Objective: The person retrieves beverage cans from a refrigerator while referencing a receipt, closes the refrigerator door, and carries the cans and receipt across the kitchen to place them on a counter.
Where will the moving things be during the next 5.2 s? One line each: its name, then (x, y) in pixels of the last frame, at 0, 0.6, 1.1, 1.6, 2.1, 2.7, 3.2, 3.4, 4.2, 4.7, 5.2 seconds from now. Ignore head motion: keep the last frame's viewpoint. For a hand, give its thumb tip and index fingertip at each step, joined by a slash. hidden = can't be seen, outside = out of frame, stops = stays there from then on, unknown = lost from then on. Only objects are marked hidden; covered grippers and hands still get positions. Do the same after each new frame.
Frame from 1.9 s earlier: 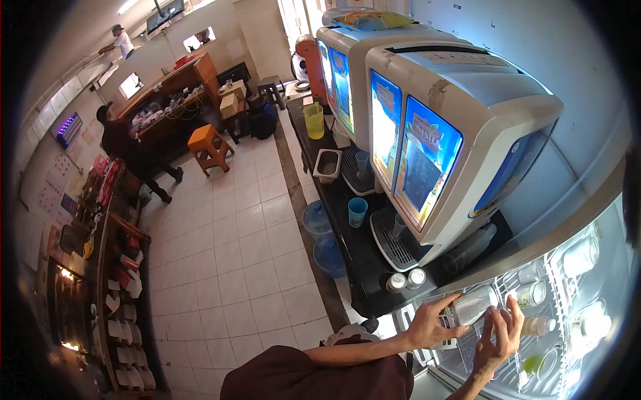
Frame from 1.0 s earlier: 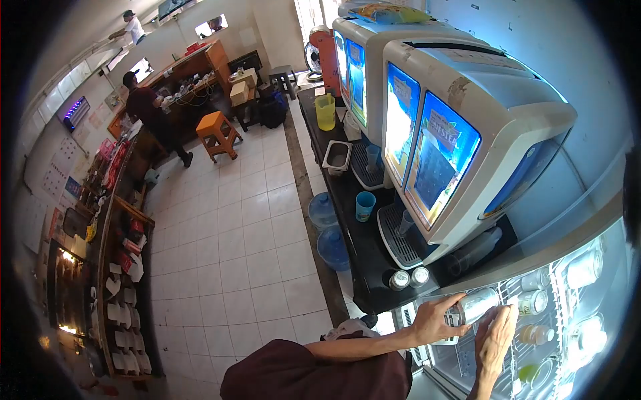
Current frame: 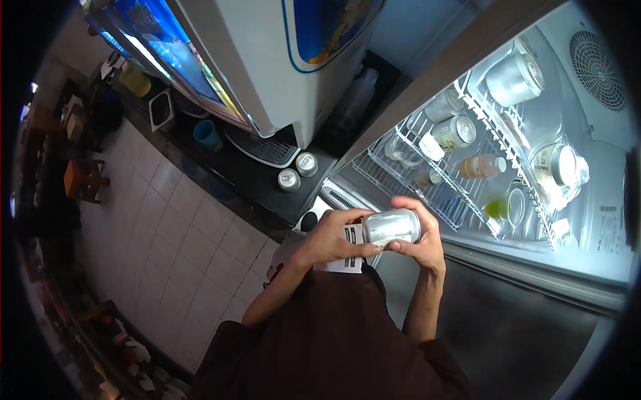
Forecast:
printed paper receipt: (346, 252) (246, 261) (319, 243) (419, 211) (436, 217) (439, 227) (426, 230) (424, 232) (418, 231) stops
silver beverage can: (392, 227) (279, 205) (286, 201) stops
left hand: (378, 252)/(376, 216) (179, 224)/(196, 217) (283, 171)/(301, 168) (424, 154)/(430, 151) (402, 198)/(421, 192) (414, 221)/(436, 201) (399, 207)/(430, 194) (394, 207)/(428, 193) (389, 206)/(422, 193) (389, 204)/(420, 189) (383, 200)/(419, 192)
right hand: (387, 246)/(395, 199) (282, 216)/(277, 195) (338, 231)/(339, 206) (399, 241)/(399, 230) (439, 241)/(438, 227) (434, 248)/(434, 231) (410, 266)/(412, 243) (407, 267)/(410, 245) (398, 264)/(400, 243) stops

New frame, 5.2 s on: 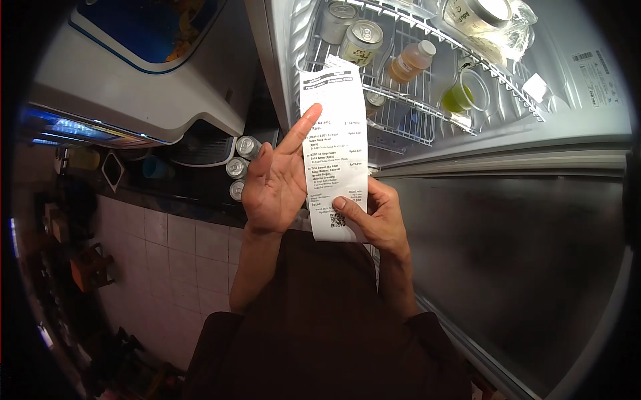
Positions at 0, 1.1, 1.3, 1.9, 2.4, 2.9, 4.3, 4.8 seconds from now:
printed paper receipt: (335, 155) (269, 203) (249, 202) (246, 210) (216, 235) (199, 247) (373, 263) (364, 235)
silver can with cream label: (477, 13) (477, 13) (477, 13) (477, 13) (473, 12) (530, 16) (428, 192) (383, 158)
left hand: (255, 138)/(321, 113) (243, 183)/(245, 176) (222, 186)/(225, 178) (222, 189)/(227, 181) (187, 222)/(180, 201) (170, 240)/(166, 220) (388, 250)/(388, 214) (355, 187)/(373, 183)
right hand: (337, 201)/(332, 181) (542, 35)/(558, 11) (524, 50)/(522, 46) outside (466, 16)/outside (555, 39)/(551, 27) (476, 190)/(448, 112) (427, 134)/(400, 115)

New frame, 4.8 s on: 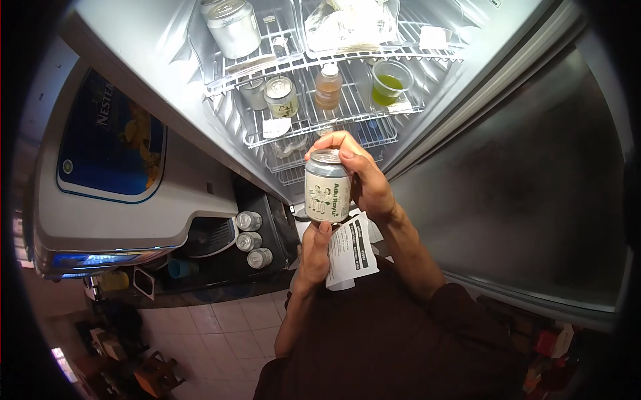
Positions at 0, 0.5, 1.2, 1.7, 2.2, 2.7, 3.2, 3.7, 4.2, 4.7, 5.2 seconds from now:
printed paper receipt: (351, 252) (357, 255) (364, 237) (369, 238) (364, 236) (371, 243) (354, 244) (331, 244) (323, 274) (277, 345) (232, 329)
silver can with cream label: (327, 187) (336, 186) (354, 188) (352, 191) (349, 190) (341, 186) (337, 193) (332, 196) (324, 183) (225, 265) (220, 268)
left hand: (321, 220)/(340, 207) (339, 231)/(338, 234) (338, 211)/(333, 197) (343, 210)/(332, 200) (337, 208)/(327, 199) (357, 219)/(345, 211) (327, 213)/(312, 201) (308, 209)/(303, 207) (302, 252)/(297, 251) (250, 350)/(246, 346) (222, 340)/(213, 337)
right hand: (343, 152)/(320, 148) (348, 170)/(327, 147) (374, 187)/(342, 162) (367, 196)/(342, 163) (358, 193)/(341, 165) (350, 188)/(336, 162) (342, 196)/(327, 164) (336, 202)/(325, 171) (320, 164)/(314, 149) (227, 277)/(209, 260) (225, 271)/(209, 263)

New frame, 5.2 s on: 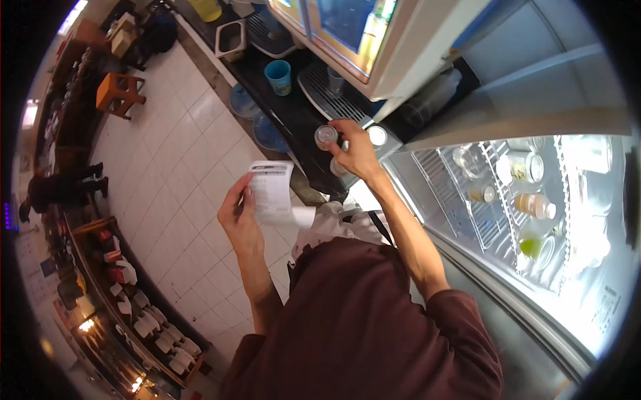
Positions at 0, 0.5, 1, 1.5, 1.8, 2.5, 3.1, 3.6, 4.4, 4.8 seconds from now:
printed paper receipt: (273, 195) (403, 162) (423, 184) (433, 190) (435, 195) (434, 195) (438, 198) (443, 204) (400, 218) (398, 220)
silver can with cream label: hidden hidden hidden hidden hidden hidden hidden (594, 232) (594, 214) (594, 207)
left hand: (250, 189)/(245, 173) (374, 142)/(385, 120) (377, 179)/(401, 160) (398, 188)/(425, 165) (402, 187)/(428, 167) (401, 182)/(429, 163) (408, 179)/(431, 165) (414, 185)/(437, 171) (389, 197)/(405, 176) (393, 201)/(409, 182)
right hand: (330, 148)/(331, 124) (409, 210)/(412, 199) (428, 214)/(431, 204) (431, 221)/(435, 209) (434, 223)/(437, 210) (435, 221)/(438, 207) (438, 225)/(443, 211) (438, 232)/(445, 217) (606, 224)/(615, 226) (586, 228)/(602, 220)

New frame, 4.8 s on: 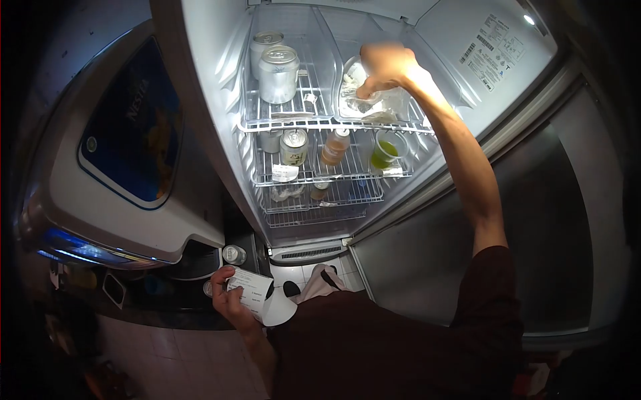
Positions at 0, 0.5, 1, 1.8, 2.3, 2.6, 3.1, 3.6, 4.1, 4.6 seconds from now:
printed paper receipt: (256, 296) (289, 229) (365, 122) (342, 34) (349, 25) (413, 278) (323, 260) (320, 262) (313, 261) (310, 262)
silver can with cream label: (359, 72) (424, 46) (453, 68) (459, 133) (463, 192) (427, 208) (361, 231) (358, 228) (349, 233) (349, 231)
clear plastic bag: (367, 95) (395, 91) (402, 90) (411, 57) (367, 77) stops
left hand: (240, 293)/(233, 274) (322, 200)/(300, 155) (383, 72)/(370, 72) outside (418, 17)/outside (403, 261)/(405, 251) (345, 240)/(340, 226) (340, 239)/(338, 225) (330, 239)/(325, 230) (331, 244)/(327, 225)
right hand: (365, 94)/(372, 65) (399, 65)/(407, 47) (454, 84)/(442, 69) (487, 120)/(451, 104) (489, 181)/(460, 162) (457, 194)/(430, 169) (363, 231)/(354, 191) (354, 232)/(359, 193) (339, 231)/(348, 199) (334, 231)/(351, 197)

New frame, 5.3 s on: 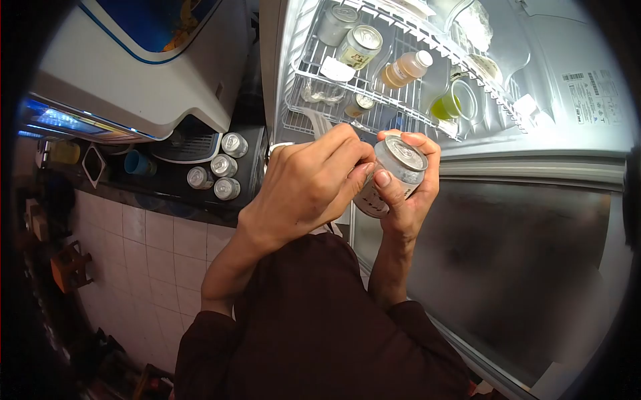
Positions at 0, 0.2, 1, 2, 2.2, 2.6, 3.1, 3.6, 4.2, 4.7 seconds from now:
printed paper receipt: (316, 123) (330, 112) (286, 204) (181, 227) (213, 177) (289, 173) (295, 166) (305, 158) (302, 153) (280, 154)
silver can with cream label: (391, 175) (390, 174) (371, 144) (191, 175) stops
left hand: (358, 167)/(358, 160) (359, 165)/(354, 155) (280, 206)/(272, 202) (164, 228)/(155, 221) (182, 168)/(178, 152) (250, 153)/(283, 143) (267, 139)/(299, 122) (277, 130)/(309, 113) (272, 123)/(309, 105) (259, 136)/(284, 107)
right hand: (375, 174)/(407, 136) (371, 173)/(403, 134) (365, 139)/(375, 102) (202, 208)/(193, 186) (244, 202)/(238, 187) (303, 167)/(300, 159) (314, 197)/(313, 165) (325, 194)/(324, 161) (321, 189)/(320, 157) (321, 199)/(318, 166)

